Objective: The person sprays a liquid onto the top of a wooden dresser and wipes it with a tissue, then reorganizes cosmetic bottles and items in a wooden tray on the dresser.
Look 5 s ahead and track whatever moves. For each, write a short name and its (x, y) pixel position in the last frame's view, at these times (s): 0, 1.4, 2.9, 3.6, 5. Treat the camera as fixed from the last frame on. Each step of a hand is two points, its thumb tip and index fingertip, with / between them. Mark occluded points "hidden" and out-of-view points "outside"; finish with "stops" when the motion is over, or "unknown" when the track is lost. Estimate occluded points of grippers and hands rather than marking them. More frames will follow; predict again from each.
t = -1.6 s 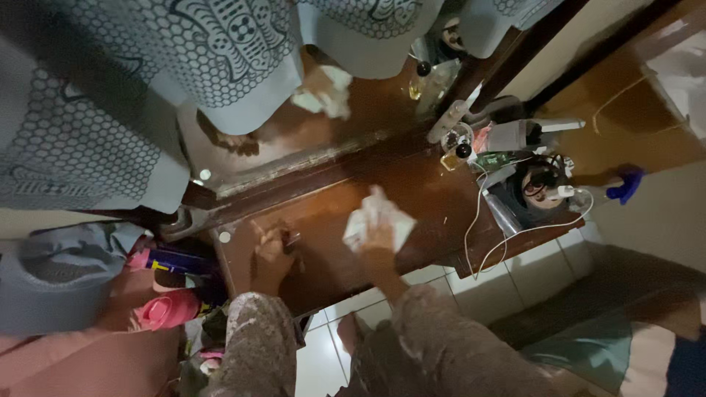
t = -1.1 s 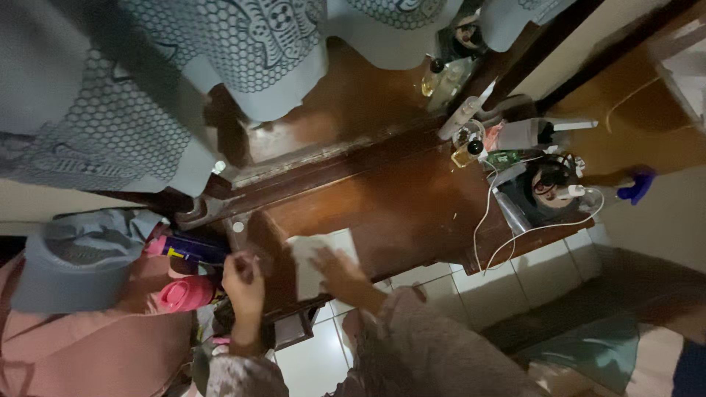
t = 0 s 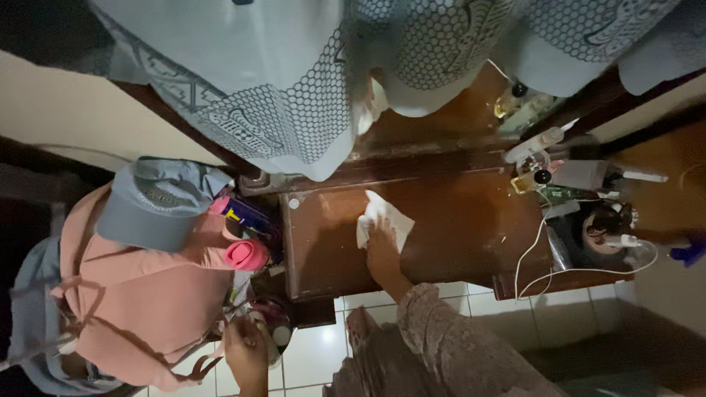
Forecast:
white tissue: (383, 223) (330, 186) (468, 145) (310, 158) (466, 163)
left hand: (256, 324)/(244, 320) (293, 326)/(260, 308) (324, 303)/(301, 286) (317, 309)/(296, 292) (368, 311)/(346, 296)
right hand: (368, 244)/(373, 223) (337, 187)/(331, 176) (461, 149)/(467, 144) (317, 178)/(306, 161) (468, 161)/(464, 151)

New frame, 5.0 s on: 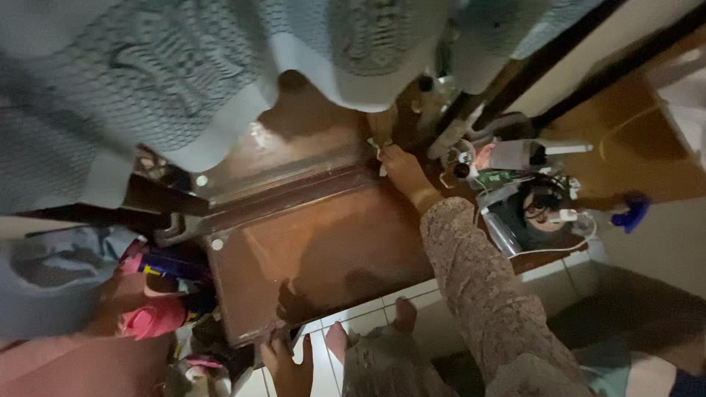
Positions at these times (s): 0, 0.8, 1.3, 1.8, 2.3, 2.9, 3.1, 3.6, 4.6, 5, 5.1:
white tissue: (384, 165) (386, 176) (322, 191) (401, 225) (392, 209) (456, 193) (480, 210) (455, 272) (453, 264) (378, 281) (360, 279)
small yellow perfume bottle with black cap: (455, 174) (455, 174) (455, 174) (455, 174) (470, 181) (540, 227) (534, 233) (546, 278) (493, 275) (502, 275) (469, 263)
left hand: (307, 338)/(282, 328) (316, 334)/(296, 317) (317, 324)/(296, 307) (396, 247)/(398, 230) (400, 228)/(399, 206) (464, 216)/(462, 194) (486, 236)/(484, 213) (452, 295)/(459, 274) (448, 288)/(454, 269) (377, 301)/(382, 285) (363, 298)/(367, 283)
right hand: (386, 163)/(380, 154) (391, 177)/(396, 161) (326, 209)/(319, 193) (418, 235)/(411, 225) (465, 186)/(484, 173) (542, 225)/(551, 227) (543, 233)/(551, 236) (558, 275)/(561, 275) (516, 284)/(522, 276) (524, 284)/(532, 272) (527, 283)/(539, 271)

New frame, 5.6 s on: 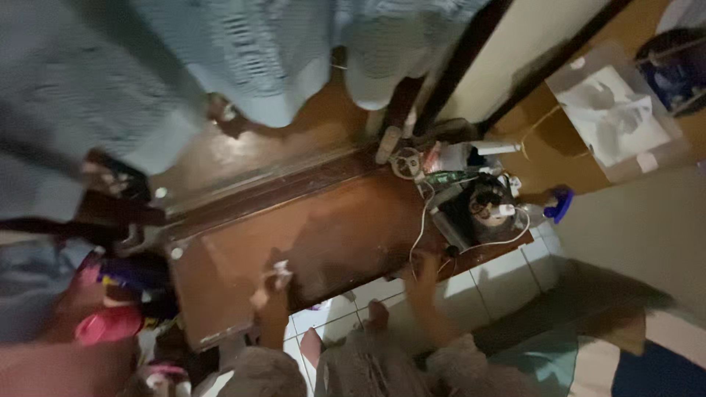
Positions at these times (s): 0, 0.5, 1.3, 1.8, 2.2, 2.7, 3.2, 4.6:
white tissue: (280, 271) (232, 330) outside hidden hidden hidden hidden hidden
left hand: (288, 277)/(276, 272) (236, 327)/(225, 325) outside/(114, 394) (160, 373)/(158, 363) (270, 361)/(273, 347) outside outside outside
right hand: (406, 264)/(411, 253) (269, 290)/(262, 274) outside/(130, 389) (181, 377)/(180, 369) (308, 367)/(312, 348) outside outside outside

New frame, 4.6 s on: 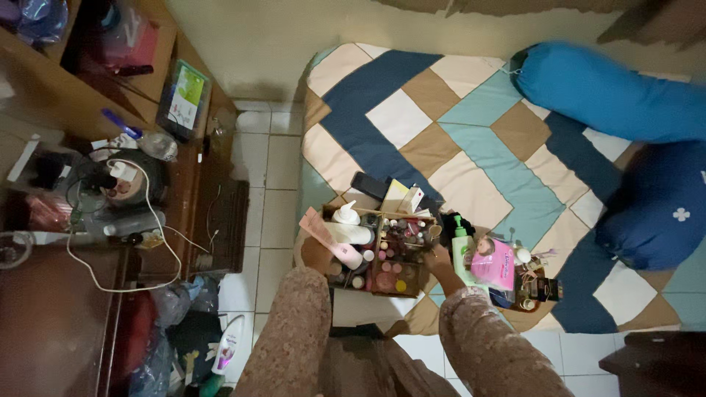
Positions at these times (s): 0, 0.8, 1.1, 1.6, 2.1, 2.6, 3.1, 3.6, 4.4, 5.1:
wooden cosmetics organizer tray: (375, 248) (323, 285) (257, 307) (126, 376) outside outside outside outside stops
pink cosmetic tube: (330, 238) (330, 238) (330, 238) (330, 238) (330, 238) (330, 238) (330, 238) outside outside outside
white cosmetic tube: (347, 233) (347, 233) (347, 233) (347, 233) (347, 233) (347, 233) (347, 233) outside outside outside
left hand: (327, 225)/(325, 228) (265, 286)/(266, 286) (185, 337)/(188, 335) outside outside outside outside outside outside outside
right hand: (420, 245)/(422, 242) (374, 253)/(374, 248) (308, 264)/(306, 256) (169, 310)/(164, 303) outside outside outside outside outside outside

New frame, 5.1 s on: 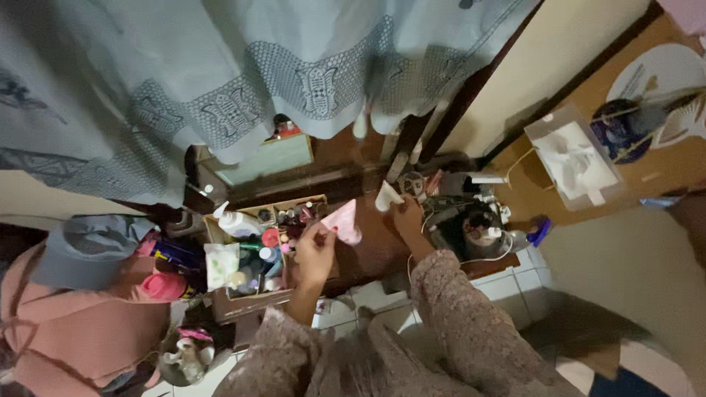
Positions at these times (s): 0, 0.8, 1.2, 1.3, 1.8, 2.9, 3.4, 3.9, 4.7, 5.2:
pink cosmetic tube: (343, 223) (364, 178) (363, 175) (364, 175) (364, 173) (351, 181) stops
white cosmetic tube: (387, 196) (388, 175) (383, 171) (384, 171) (376, 170) stops
white and green plastic packet: (222, 265) (222, 265) (222, 265) (222, 265) (222, 265) (215, 260) (171, 294) (154, 371) hidden hidden
left hand: (333, 230)/(326, 234) (359, 181)/(359, 179) (359, 176)/(355, 174) (362, 176)/(357, 173) (365, 183)/(346, 174) (206, 275)/(191, 271) (161, 315)/(154, 312) (156, 382)/(133, 384) (171, 349)/(159, 348) (174, 356)/(168, 353)
right hand: (394, 202)/(399, 196) (393, 180)/(396, 172) (395, 177)/(400, 172) (395, 179)/(398, 177) (392, 197)/(398, 193) (249, 230)/(247, 227) (240, 256)/(239, 251) (205, 316)/(196, 312) (285, 286)/(288, 281) (314, 286)/(319, 282)

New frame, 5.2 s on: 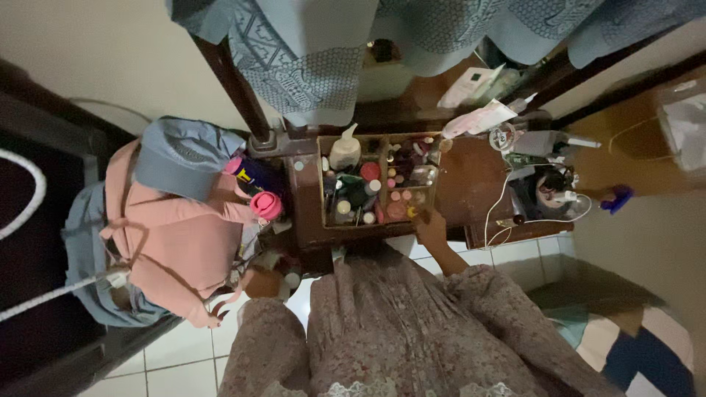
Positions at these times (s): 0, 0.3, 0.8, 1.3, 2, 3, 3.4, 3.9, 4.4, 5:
round pink compact: (396, 210) (396, 210) (396, 210) (413, 201) (452, 196) (432, 222) (415, 222) hidden hidden hidden
left hand: (273, 263)/(265, 260) (276, 260)/(271, 256) (320, 235)/(314, 233) (404, 242)/(395, 222) (399, 242)/(397, 224) (400, 258)/(401, 244) (405, 259)/(402, 244) (400, 242)/(400, 231) (404, 232)/(402, 217) (360, 205)/(362, 204)
right hand: (415, 215)/(417, 213) (430, 218)/(433, 214) (407, 214)/(415, 203) (399, 206)/(410, 189) (445, 195)/(446, 192) (420, 224)/(422, 221) (415, 223)/(415, 222) (439, 214)/(439, 213) (416, 220)/(410, 217) (422, 198)/(417, 199)

